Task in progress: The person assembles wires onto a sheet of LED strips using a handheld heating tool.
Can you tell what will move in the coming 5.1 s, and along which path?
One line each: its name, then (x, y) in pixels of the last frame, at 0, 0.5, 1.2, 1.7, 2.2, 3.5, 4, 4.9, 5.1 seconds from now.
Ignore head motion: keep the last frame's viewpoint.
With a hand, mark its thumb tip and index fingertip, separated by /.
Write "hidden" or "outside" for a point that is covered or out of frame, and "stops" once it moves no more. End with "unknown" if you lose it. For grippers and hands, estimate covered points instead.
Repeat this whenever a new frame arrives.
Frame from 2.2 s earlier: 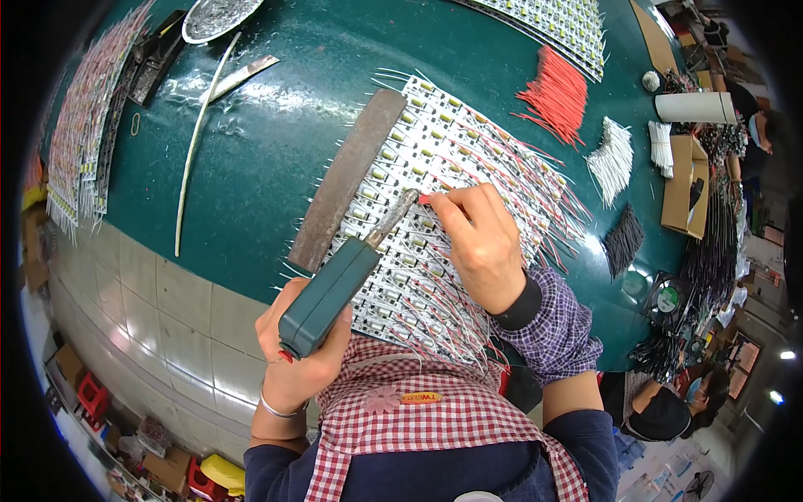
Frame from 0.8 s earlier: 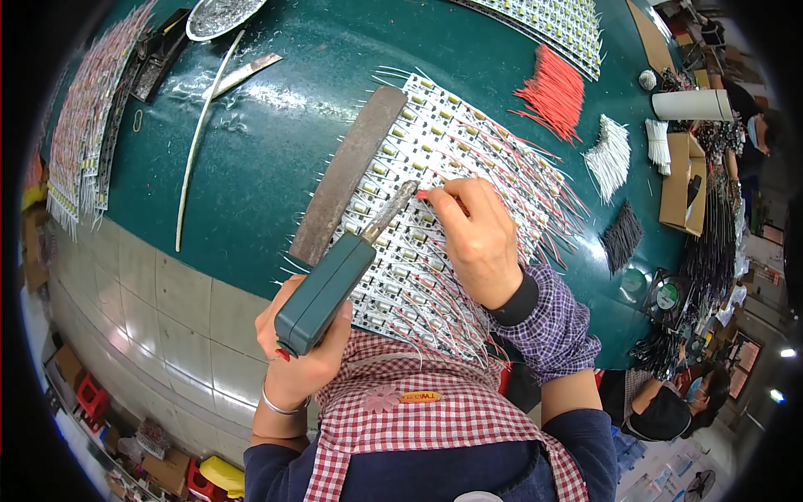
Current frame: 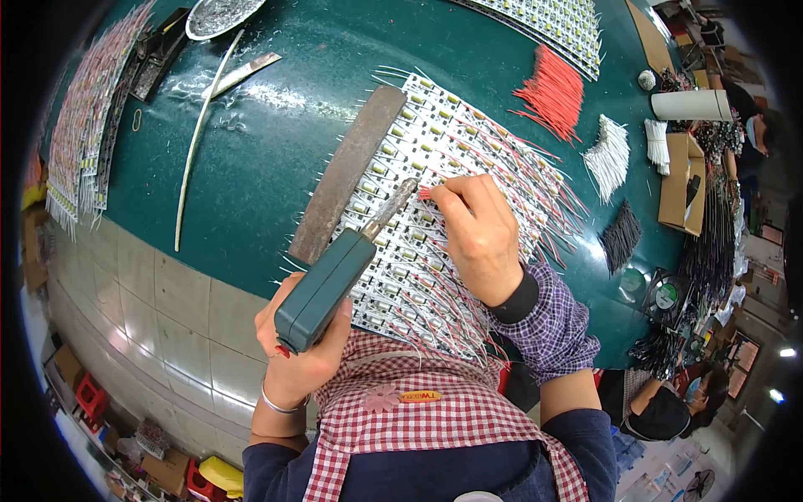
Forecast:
green soldering gun: (338, 271) (337, 270) (338, 271) (344, 271) (345, 271) (338, 287) (329, 295) (336, 290) (330, 293)
small bunch of red wires: (425, 193) (425, 195) (427, 194) (426, 195) (425, 197) (418, 214) stops
left hand: (340, 306)/(334, 290) (341, 304)/(334, 292) (342, 305)/(335, 291) (344, 303)/(336, 291) (345, 302)/(338, 293) (338, 316)/(330, 309) stops
right hand: (442, 210)/(438, 195) (447, 209)/(440, 192) (447, 207)/(438, 190) (445, 213)/(437, 197) (443, 211)/(435, 197) (438, 226)/(429, 208) stops

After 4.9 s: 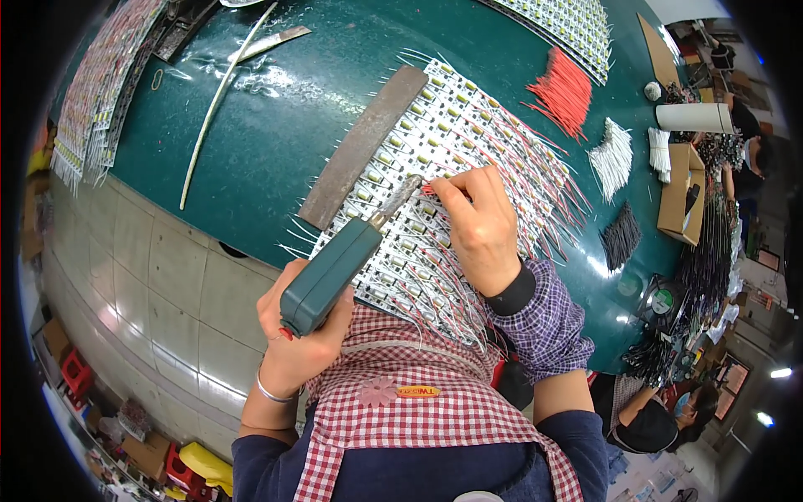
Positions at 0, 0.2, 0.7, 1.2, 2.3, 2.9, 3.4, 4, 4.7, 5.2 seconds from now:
green soldering gun: (343, 260) (336, 262) (326, 270) (333, 273) (329, 277) (318, 288) (325, 292) (321, 292) (314, 290) (309, 293)
small bunch of red wires: (428, 190) (429, 190) (427, 194) (418, 204) (417, 204) (408, 218) stops
left hand: (343, 290)/(338, 279) (340, 293)/(334, 279) (333, 305)/(326, 289) (334, 306)/(326, 291) (333, 308)/(327, 295) (323, 317)/(316, 303) (326, 319)/(318, 310) (327, 317)/(317, 308) (321, 319)/(315, 308) (319, 325)/(309, 311)
right hand: (448, 202)/(441, 185) (449, 203)/(441, 186) (457, 211)/(441, 188) (439, 221)/(427, 201) (436, 222)/(431, 202) (432, 235)/(420, 217) (433, 236)/(419, 220) (425, 239)/(420, 221) stops

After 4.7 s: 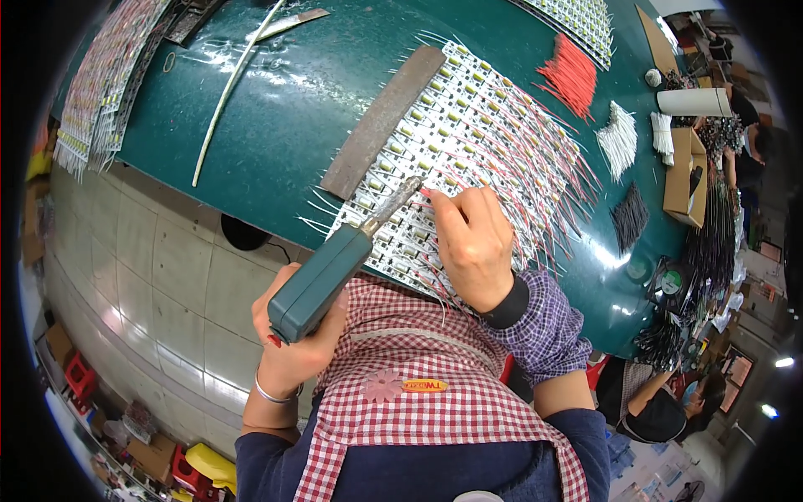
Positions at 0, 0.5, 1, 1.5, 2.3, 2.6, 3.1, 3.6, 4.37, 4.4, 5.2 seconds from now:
green soldering gun: (333, 266) (327, 270) (327, 278) (334, 279) (316, 285) (321, 293) (327, 296) (307, 304) (316, 314) (316, 314) (300, 319)
small bunch of red wires: (427, 192) (428, 194) (419, 208) (418, 208) (417, 212) (413, 223) (412, 225) (412, 224) (404, 242) stops
left hand: (339, 297)/(334, 285) (337, 303)/(328, 288) (333, 311)/(324, 293) (335, 310)/(327, 295) (327, 315)/(319, 301) (325, 323)/(318, 308) (327, 325)/(319, 312) (320, 331)/(311, 314) (319, 339)/(313, 327) (319, 339)/(313, 327) (312, 346)/(305, 332)
right hand: (444, 217)/(438, 191) (444, 215)/(440, 193) (441, 230)/(429, 207) (438, 230)/(428, 207) (437, 231)/(428, 212) (431, 241)/(422, 223) (428, 243)/(421, 225) (427, 242)/(422, 225) (419, 255)/(415, 240) stops

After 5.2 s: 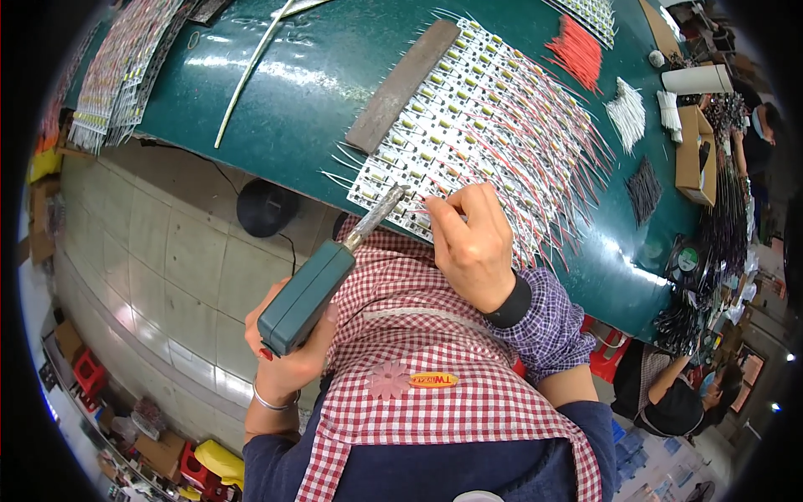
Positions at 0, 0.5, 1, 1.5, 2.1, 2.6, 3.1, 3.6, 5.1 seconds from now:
green soldering gun: (317, 281) (320, 287) (326, 292) (298, 294) (304, 256) (306, 241) (312, 212) (352, 193) (359, 139)
small bunch of red wires: (424, 202) (423, 215) (419, 219) (419, 219) hidden hidden hidden hidden hidden
small bunch of white wires: hidden hidden hidden hidden hidden hidden hidden (620, 110) (596, 99)
left hand: (329, 310)/(322, 294) (329, 319)/(322, 304) (331, 318)/(323, 308) (317, 320)/(304, 300) (328, 287)/(314, 267) (328, 273)/(312, 250) (331, 248)/(317, 215) (375, 232)/(353, 205) (377, 171)/(366, 136)
right hand: (439, 216)/(434, 200) (435, 229)/(430, 217) (428, 227)/(427, 220) (428, 228)/(427, 221) (502, 165)/(502, 151) (482, 141)/(485, 136) (580, 78)/(588, 67) (622, 121)/(623, 110) (599, 117)/(603, 115)

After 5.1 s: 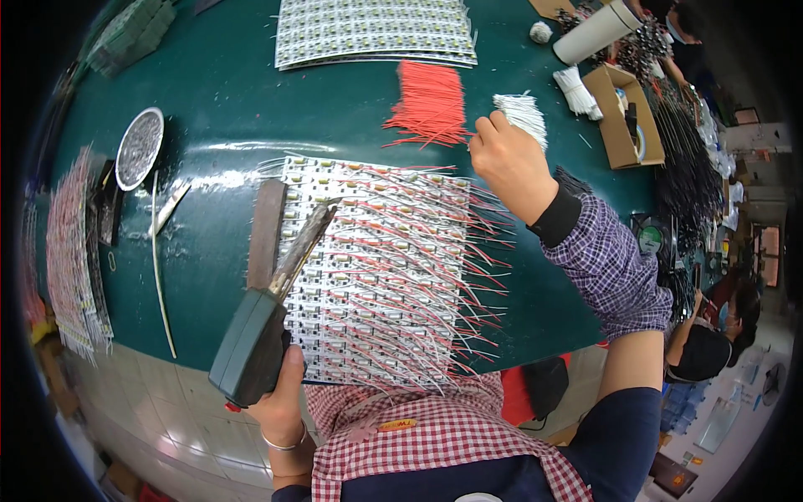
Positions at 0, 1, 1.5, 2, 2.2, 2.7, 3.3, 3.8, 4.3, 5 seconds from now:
green soldering gun: (257, 330) (276, 253) (289, 249) (279, 258) (279, 258) (278, 262) (284, 276) (283, 281) (275, 294) (286, 295)
small bunch of white wires: (474, 138) (347, 174) (345, 178) (345, 177) (345, 177) (349, 181) (341, 196) (342, 197) (341, 209) (341, 214)
left hand: (282, 348)/(261, 325) (297, 289)/(281, 277) (302, 283)/(289, 268) (298, 294)/(283, 283) (299, 290)/(284, 280) (300, 294)/(285, 287) (298, 307)/(285, 295) (298, 309)/(286, 299) (294, 323)/(282, 308) (298, 322)/(288, 314)
right hand: (485, 157)/(488, 153) (373, 190)/(354, 171) (371, 189)/(355, 171) (370, 190)/(354, 172) (371, 190)/(355, 172) (375, 189)/(359, 168) (373, 205)/(348, 187) (372, 206)/(348, 188) (370, 217)/(348, 196) (369, 224)/(347, 204)

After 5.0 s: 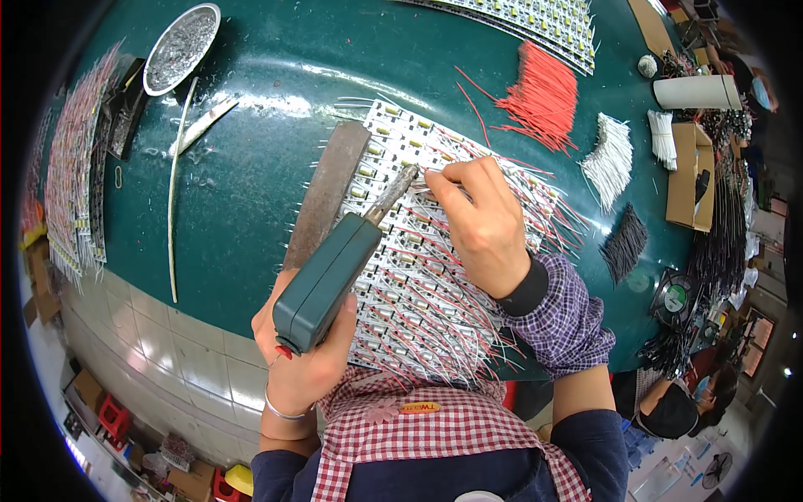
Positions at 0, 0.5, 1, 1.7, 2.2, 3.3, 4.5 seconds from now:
green soldering gun: (339, 264) (326, 273) (317, 280) (331, 282) (315, 286) (330, 280) (319, 298)
small bunch of white wires: (423, 183) (421, 183) (418, 203) (417, 206) (417, 206) (414, 202) (410, 217)
left hand: (346, 297)/(337, 286) (340, 305)/(330, 291) (333, 314)/(321, 294) (339, 316)/(328, 306) (333, 320)/(320, 308) (341, 314)/(327, 304) (337, 331)/(323, 323)
right hand: (450, 203)/(436, 175) (448, 199)/(430, 174) (446, 218)/(433, 194) (444, 219)/(428, 199) (442, 222)/(431, 199) (439, 219)/(429, 196) (442, 235)/(423, 209)

